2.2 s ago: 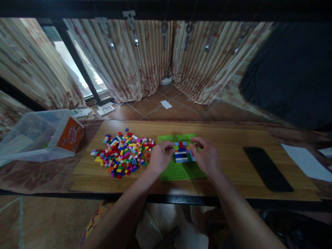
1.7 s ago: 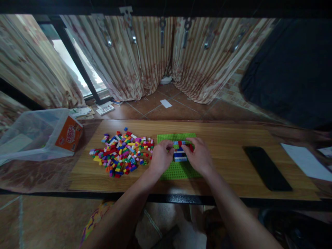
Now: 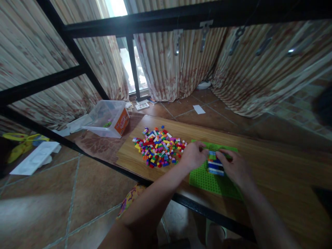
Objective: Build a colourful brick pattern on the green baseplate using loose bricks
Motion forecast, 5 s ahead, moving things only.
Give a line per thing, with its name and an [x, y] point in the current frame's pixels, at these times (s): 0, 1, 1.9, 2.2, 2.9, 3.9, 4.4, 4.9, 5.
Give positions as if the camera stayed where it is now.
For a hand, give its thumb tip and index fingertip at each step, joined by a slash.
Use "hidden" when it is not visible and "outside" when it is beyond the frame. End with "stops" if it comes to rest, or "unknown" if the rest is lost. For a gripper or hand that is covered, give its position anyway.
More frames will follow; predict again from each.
small orange brick: hidden [187, 169] [187, 169] [187, 169] [187, 169] [187, 169] [222, 155] stops
left hand: [206, 150]/[206, 148] [155, 140]/[157, 140] [203, 162]/[202, 162] [205, 164]/[205, 161] [206, 166]/[203, 164] [178, 156]/[183, 157] stops
right hand: [218, 153]/[218, 152] [229, 152]/[229, 150] [205, 164]/[201, 156] [201, 164]/[201, 158] [196, 167]/[195, 161] [186, 169]/[184, 172] [225, 157]/[221, 158] stops

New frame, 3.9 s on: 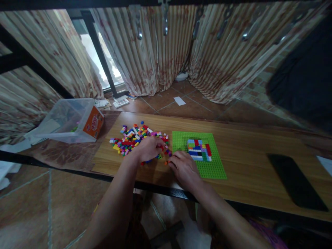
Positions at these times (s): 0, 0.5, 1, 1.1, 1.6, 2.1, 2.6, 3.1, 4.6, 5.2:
small orange brick: [170, 161] [199, 142] [201, 145] [200, 145] [199, 144] [199, 144] hidden hidden hidden hidden
small orange brick: [167, 163] [167, 163] [167, 163] [167, 163] [167, 163] [167, 163] [167, 163] [165, 164] [196, 144] hidden
right hand: [168, 162]/[167, 165] [202, 144]/[198, 145] [203, 143]/[202, 143] [202, 144]/[201, 143] [200, 144]/[200, 142] [199, 144]/[199, 142] [184, 155]/[181, 154] [166, 164]/[164, 165] [198, 146]/[194, 146] [199, 142]/[202, 138]

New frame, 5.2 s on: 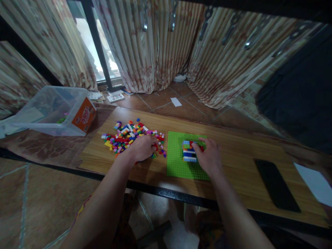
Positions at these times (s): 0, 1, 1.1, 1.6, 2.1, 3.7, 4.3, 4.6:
small purple brick: [165, 156] [165, 156] [165, 156] [165, 156] [176, 150] [194, 147] hidden hidden
right hand: [194, 144]/[197, 140] [193, 143]/[191, 140] [184, 148]/[180, 146] [163, 157]/[165, 155] [178, 151]/[174, 151] [196, 145]/[199, 145] [197, 144]/[200, 143] [194, 145]/[199, 142]

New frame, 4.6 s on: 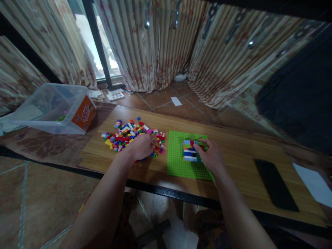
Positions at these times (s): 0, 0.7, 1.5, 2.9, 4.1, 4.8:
small magenta brick: [162, 151] [162, 151] [161, 152] [196, 147] hidden hidden
right hand: [195, 144]/[199, 141] [194, 144]/[197, 141] [161, 154]/[158, 150] [199, 148]/[197, 148] [205, 143]/[204, 141] [196, 144]/[199, 141]

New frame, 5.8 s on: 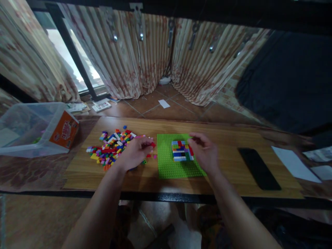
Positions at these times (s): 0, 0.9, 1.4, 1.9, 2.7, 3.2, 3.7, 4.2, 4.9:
red brick: hidden [169, 158] [161, 161] [150, 162] stops
small white brick: hidden hidden hidden hidden hidden hidden hidden [170, 138] [189, 147]
left hand: [153, 148]/[155, 150] [170, 161]/[169, 159] [154, 150]/[156, 150] [131, 144]/[137, 142] [128, 146]/[134, 142] [131, 136]/[135, 131] [133, 133]/[134, 132] [173, 142]/[170, 139] [187, 158]/[186, 152]
right hand: [190, 140]/[188, 136] [167, 164]/[164, 156] [162, 164]/[161, 163] [149, 166]/[152, 163] [157, 164]/[155, 166] [158, 164]/[157, 166] [163, 162]/[162, 165] [176, 150]/[178, 136] [190, 151]/[188, 143]

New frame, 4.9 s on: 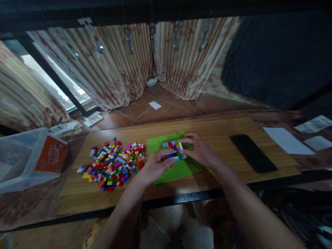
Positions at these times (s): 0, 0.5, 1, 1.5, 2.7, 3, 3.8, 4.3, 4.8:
red brick: [141, 166] [141, 166] [141, 166] [141, 166] [141, 166] [141, 166] [144, 166] [157, 160] [162, 161]
left hand: [176, 160]/[177, 153] [188, 167]/[186, 150] [187, 166]/[183, 148] [188, 165]/[180, 146] [189, 173]/[189, 154] [185, 180]/[188, 167] [143, 169]/[147, 169] [159, 163]/[163, 156] [163, 164]/[166, 146]
right hand: [181, 151]/[178, 143] [180, 153]/[177, 143] [182, 153]/[179, 141] [181, 148]/[180, 140] [179, 144]/[179, 142] [180, 144]/[180, 143] [185, 139]/[184, 139] [166, 157]/[161, 156] [162, 165]/[163, 162]

